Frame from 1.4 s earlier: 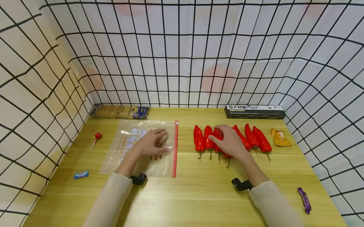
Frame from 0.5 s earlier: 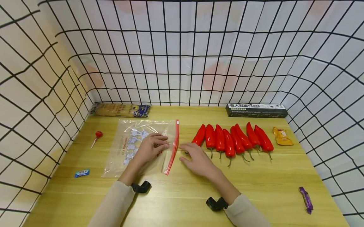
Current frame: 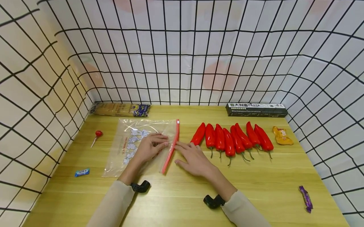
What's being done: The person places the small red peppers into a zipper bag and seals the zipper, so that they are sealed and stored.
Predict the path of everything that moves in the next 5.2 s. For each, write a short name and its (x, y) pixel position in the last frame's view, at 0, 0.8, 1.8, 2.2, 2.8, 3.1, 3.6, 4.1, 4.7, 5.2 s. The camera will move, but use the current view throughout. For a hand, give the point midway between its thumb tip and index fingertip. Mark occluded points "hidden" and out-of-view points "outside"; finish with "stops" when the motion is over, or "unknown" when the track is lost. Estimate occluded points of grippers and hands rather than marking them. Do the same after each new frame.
small red pepper: (198, 135) (199, 134) (193, 136) (195, 136) (172, 145) (171, 144) (171, 144) (163, 147) (163, 150) (163, 150)
left hand: (171, 142) (162, 132) (167, 138) (167, 135) (171, 137) stops
right hand: (177, 153) (184, 157) (198, 140) (204, 139) (180, 144) (182, 140) (194, 136) (184, 138) (213, 138) (211, 144)

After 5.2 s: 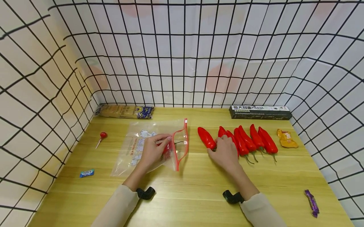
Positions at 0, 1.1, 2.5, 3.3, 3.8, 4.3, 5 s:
small red pepper: (207, 138) (177, 138) (161, 133) stops
small red pepper: (222, 132) (222, 132) (222, 132) (213, 142) (205, 143) (186, 141) (177, 139)
right hand: (214, 146) (189, 137) (202, 138) (218, 145) (213, 145) (197, 140) (193, 136)

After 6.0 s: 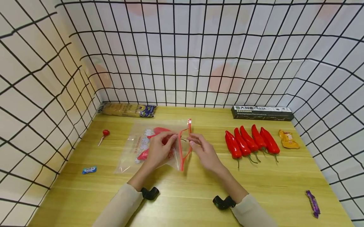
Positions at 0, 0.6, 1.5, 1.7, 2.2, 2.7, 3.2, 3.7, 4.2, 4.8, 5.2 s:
small red pepper: (168, 138) hidden hidden hidden (146, 138) stops
small red pepper: (233, 145) (232, 142) (217, 145) (204, 144) (181, 145) (179, 142) (179, 142) (180, 141) (180, 142) (171, 149) (171, 149)
right hand: (193, 138) (234, 145) (225, 147) (216, 145) (190, 144) (201, 136) (199, 140) (201, 142) (198, 140) (212, 140) (241, 146)

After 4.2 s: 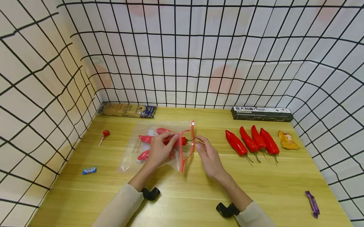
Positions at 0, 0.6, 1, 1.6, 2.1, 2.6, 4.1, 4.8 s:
small red pepper: (180, 142) (172, 149) (172, 149) (172, 149) hidden hidden hidden hidden
small red pepper: (237, 143) (237, 143) (237, 142) (207, 142) (183, 143) (176, 145) stops
left hand: (181, 135) (181, 135) (181, 135) (182, 135) (182, 135) (183, 136) (177, 129) (176, 128)
right hand: (198, 140) (213, 140) (241, 146) (217, 146) (191, 141) (207, 139) (249, 141) (250, 145)

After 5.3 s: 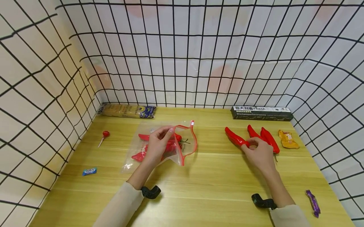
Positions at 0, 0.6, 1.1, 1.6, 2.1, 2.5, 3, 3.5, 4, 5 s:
small red pepper: (237, 138) (191, 139) (181, 135) (184, 134) (183, 133) (173, 127) stops
small red pepper: (253, 132) (253, 132) (253, 132) (253, 132) (253, 132) (253, 132) (253, 132) (257, 136) (254, 139) (185, 138)
left hand: (177, 128) (179, 129) (180, 131) (179, 131) (180, 131) (182, 132) stops
right hand: (245, 142) (204, 139) (195, 134) (209, 138) (208, 137) (199, 131) (220, 136) (261, 140) (259, 145) (195, 139)

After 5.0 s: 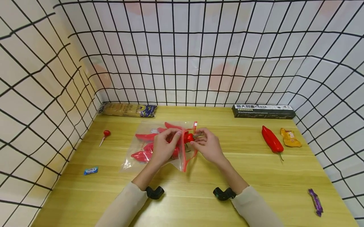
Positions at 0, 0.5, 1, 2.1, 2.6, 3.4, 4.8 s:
small red pepper: (185, 137) (183, 146) (183, 146) (182, 144) (174, 153) stops
small red pepper: (272, 139) (272, 139) (272, 139) (272, 139) (272, 139) (272, 139) (181, 139)
right hand: (196, 138) (206, 136) (206, 149) (203, 144) (207, 139) (274, 141) (191, 141)

